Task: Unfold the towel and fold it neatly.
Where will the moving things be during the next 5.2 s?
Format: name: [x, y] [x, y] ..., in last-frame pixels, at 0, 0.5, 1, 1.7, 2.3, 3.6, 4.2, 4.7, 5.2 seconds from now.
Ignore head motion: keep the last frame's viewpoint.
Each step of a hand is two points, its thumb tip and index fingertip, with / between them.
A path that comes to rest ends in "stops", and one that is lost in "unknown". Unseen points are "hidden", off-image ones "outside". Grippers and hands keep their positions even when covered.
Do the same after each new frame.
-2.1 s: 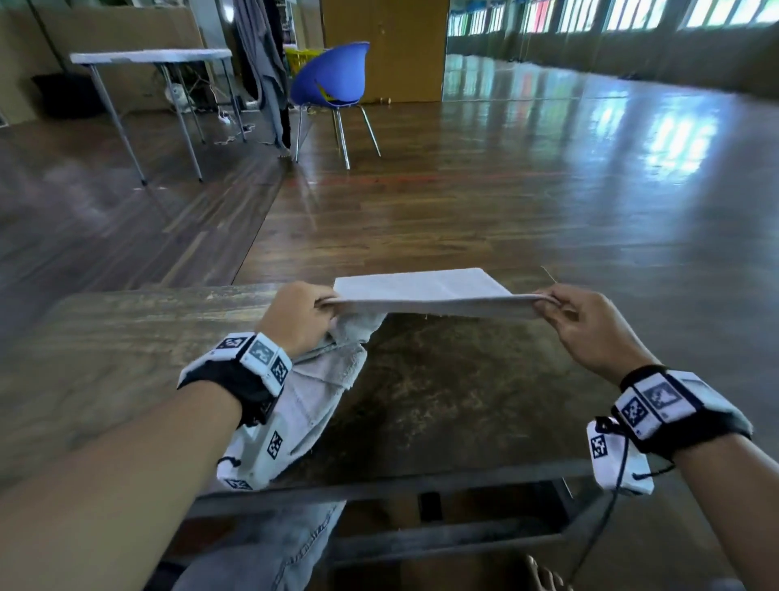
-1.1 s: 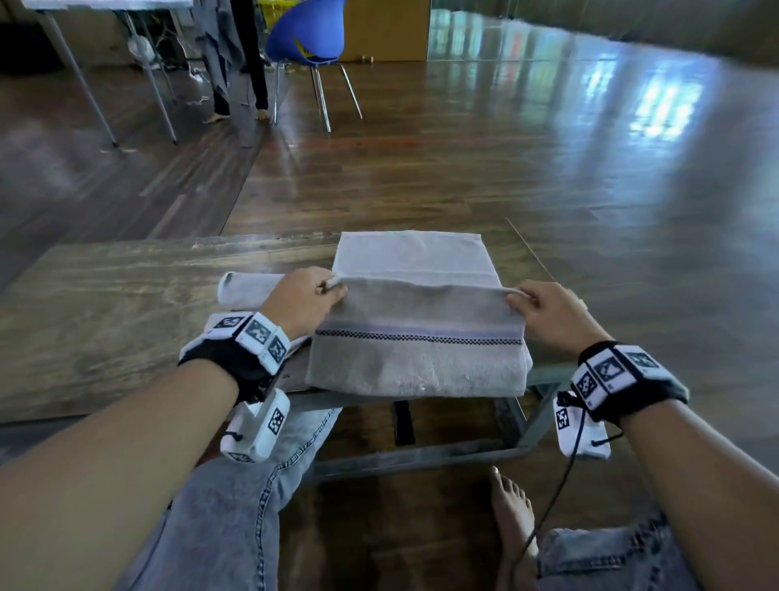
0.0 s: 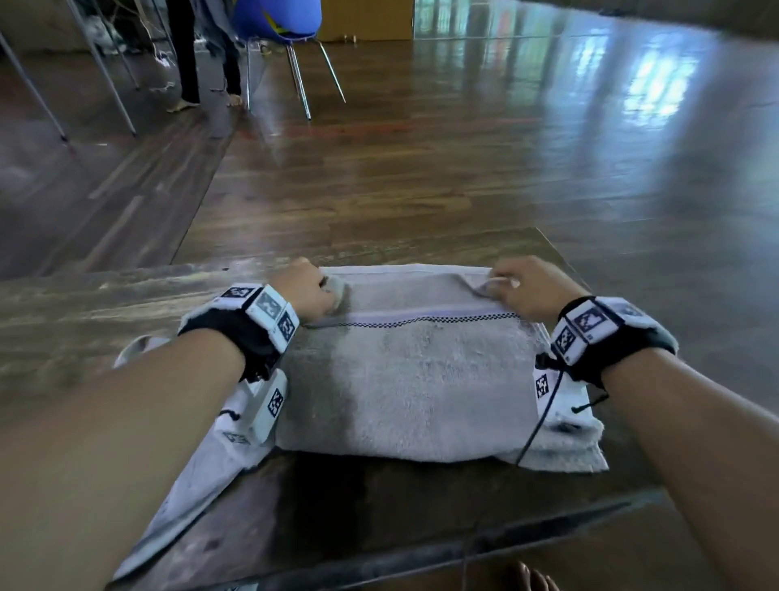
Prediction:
light grey towel with checkered stripe: [420, 366] [426, 370] [484, 455] [521, 450] [507, 450] [509, 450] [531, 463] [503, 414] [462, 420]
left hand: [334, 291]/[312, 301] [326, 366]/[305, 357] [525, 370]/[485, 360] [557, 362]/[522, 366] [507, 339]/[509, 338] [515, 359]/[521, 355] [533, 368]/[501, 367] [378, 359]/[353, 365] [261, 355]/[268, 353]
right hand: [488, 283]/[493, 293] [503, 296]/[501, 305] [533, 378]/[513, 382] [531, 361]/[549, 362] [512, 357]/[529, 366] [519, 355]/[520, 346] [524, 351]/[521, 350] [660, 272]/[658, 262] [677, 294]/[700, 303]

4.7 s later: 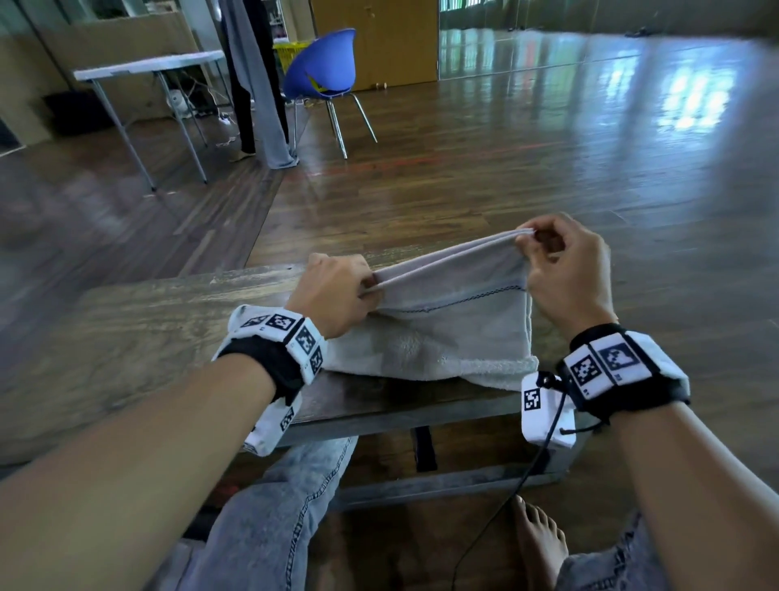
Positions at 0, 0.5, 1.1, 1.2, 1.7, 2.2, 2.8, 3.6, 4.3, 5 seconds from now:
light grey towel with checkered stripe: [448, 317] [426, 320] [426, 330] [428, 341] [377, 346] [377, 270] [397, 278] [434, 341] [435, 314] [430, 311]
left hand: [382, 292]/[369, 297] [323, 284]/[325, 286] [345, 301]/[334, 301] [347, 321]/[337, 318] [300, 342]/[290, 345] [288, 195]/[292, 199] [325, 301]/[317, 304] [352, 308]/[342, 317] [358, 282]/[353, 278] [354, 326]/[339, 328]
right hand: [520, 235]/[517, 230] [547, 251]/[549, 251] [540, 274]/[536, 279] [527, 294]/[520, 298] [435, 321]/[436, 330] [446, 203]/[442, 206] [498, 276]/[496, 273] [522, 305]/[527, 310] [512, 264]/[513, 263] [518, 323]/[537, 338]

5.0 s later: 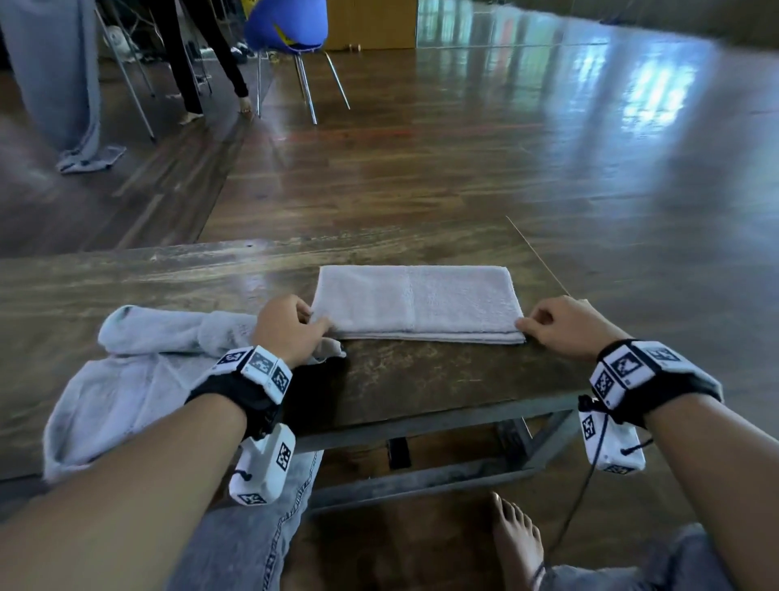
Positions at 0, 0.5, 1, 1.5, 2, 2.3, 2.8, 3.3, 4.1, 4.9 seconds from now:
light grey towel with checkered stripe: [417, 303] [417, 303] [415, 307] [410, 331] [414, 329] [412, 330] [416, 331] [418, 332] [422, 312] [416, 323]
left hand: [328, 318]/[311, 322] [311, 314]/[301, 322] [374, 344]/[369, 329] [385, 330]/[380, 336] [401, 331]/[396, 297] [399, 333]/[388, 297] [392, 333]/[363, 296] [389, 333]/[361, 296] [386, 328]/[355, 342] [336, 389]/[377, 349]
right hand: [514, 320]/[533, 336] [522, 314]/[544, 332] [491, 336]/[487, 338] [417, 337]/[423, 326] [397, 363]/[407, 300] [400, 363]/[416, 298] [421, 360]/[442, 296] [444, 361]/[479, 299] [443, 327]/[439, 304] [485, 422]/[446, 348]

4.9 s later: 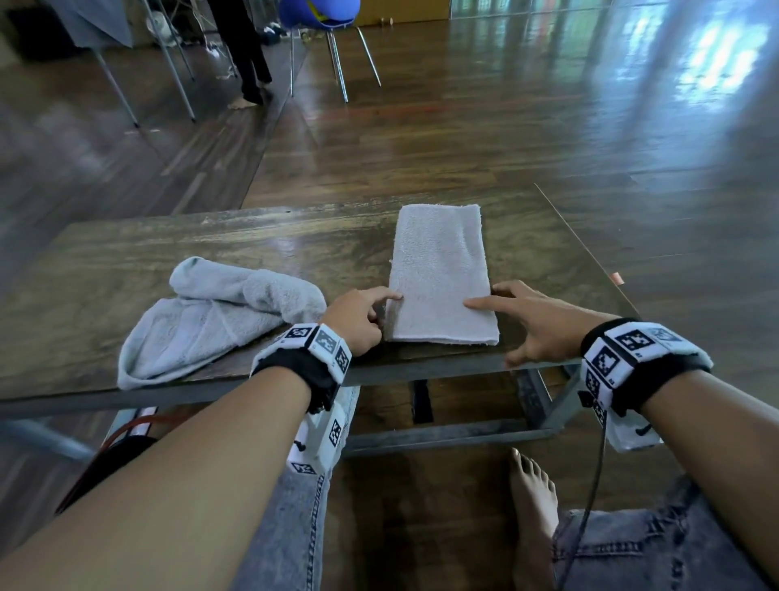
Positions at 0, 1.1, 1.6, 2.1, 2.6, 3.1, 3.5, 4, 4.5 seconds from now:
light grey towel with checkered stripe: [439, 275] [441, 277] [444, 294] [448, 298] [448, 295] [437, 302] [440, 300] [442, 296] [438, 292]
left hand: [366, 331]/[404, 299] [380, 340]/[420, 310] [413, 305]/[401, 324] [417, 272]/[398, 291] [424, 268]/[409, 286] [412, 280]/[405, 284] [439, 289]/[433, 266] [434, 282]/[423, 249] [476, 327]/[474, 308]
right hand: [502, 365]/[467, 300] [487, 357]/[470, 327] [479, 272]/[483, 277] [480, 272]/[490, 276] [486, 267]/[500, 271] [480, 284]/[508, 297] [441, 289]/[444, 265] [456, 296]/[467, 264] [493, 307]/[494, 316]

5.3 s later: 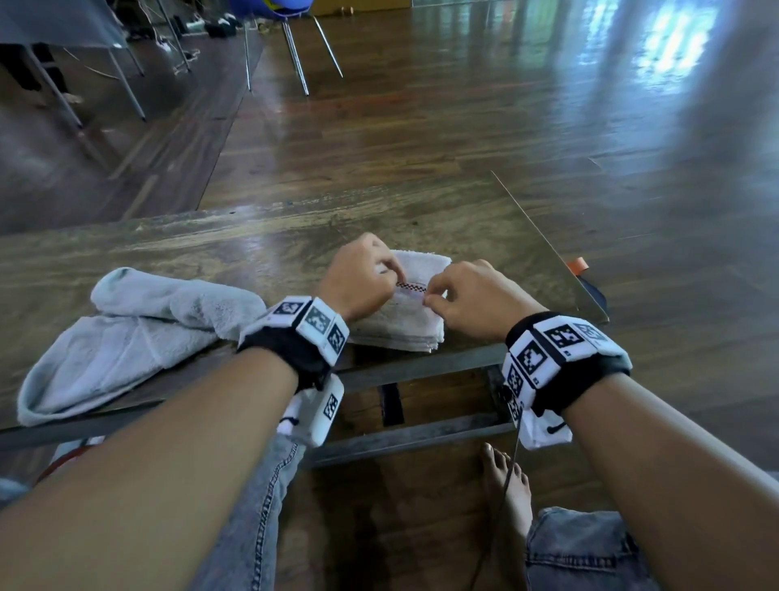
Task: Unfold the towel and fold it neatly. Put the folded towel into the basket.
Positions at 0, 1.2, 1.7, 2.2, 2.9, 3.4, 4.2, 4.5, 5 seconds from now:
light grey towel with checkered stripe: [405, 302] [390, 305] [386, 303] [261, 281] outside [66, 576] [55, 571] outside hidden
light grey towel with checkered stripe: [136, 338] [136, 338] [136, 338] [136, 338] [136, 338] [136, 338] [136, 338] [136, 338] [163, 320]
left hand: [391, 271]/[408, 278] [368, 282]/[354, 256] [367, 280]/[347, 288] [237, 257]/[226, 249] outside outside [41, 587]/[48, 578] outside [95, 370]/[80, 380]
right hand: [429, 296]/[425, 310] [403, 302]/[437, 263] [401, 303]/[435, 263] [294, 271]/[347, 229] outside [78, 540]/[88, 519] [33, 545]/[51, 538] outside [136, 349]/[143, 351]

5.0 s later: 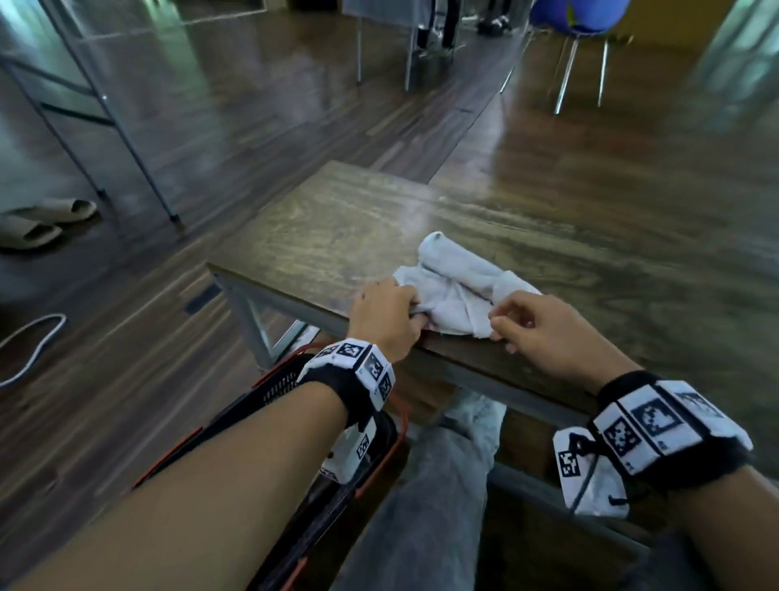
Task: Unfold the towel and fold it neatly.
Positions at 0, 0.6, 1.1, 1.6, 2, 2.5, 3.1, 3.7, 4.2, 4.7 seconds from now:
light grey towel with checkered stripe: [460, 290] [595, 324] [606, 336] [597, 333] [571, 350] [563, 371] [636, 187] [618, 225] [599, 212] [604, 265]
left hand: [428, 312]/[411, 312] [654, 263]/[662, 270] [763, 230]/[753, 234] [606, 259]/[575, 274] [535, 303]/[546, 292] [560, 344]/[563, 350] [566, 149]/[572, 159] [545, 185]/[556, 190] [522, 180]/[521, 195] [499, 256]/[484, 259]
right hand: [490, 319]/[490, 323] [717, 277]/[720, 282] [717, 298]/[748, 312] [718, 312]/[729, 331] [675, 343]/[685, 374] [607, 363]/[601, 380] [744, 176]/[719, 176] [750, 239]/[711, 233] [732, 244]/[694, 249] [761, 319]/outside

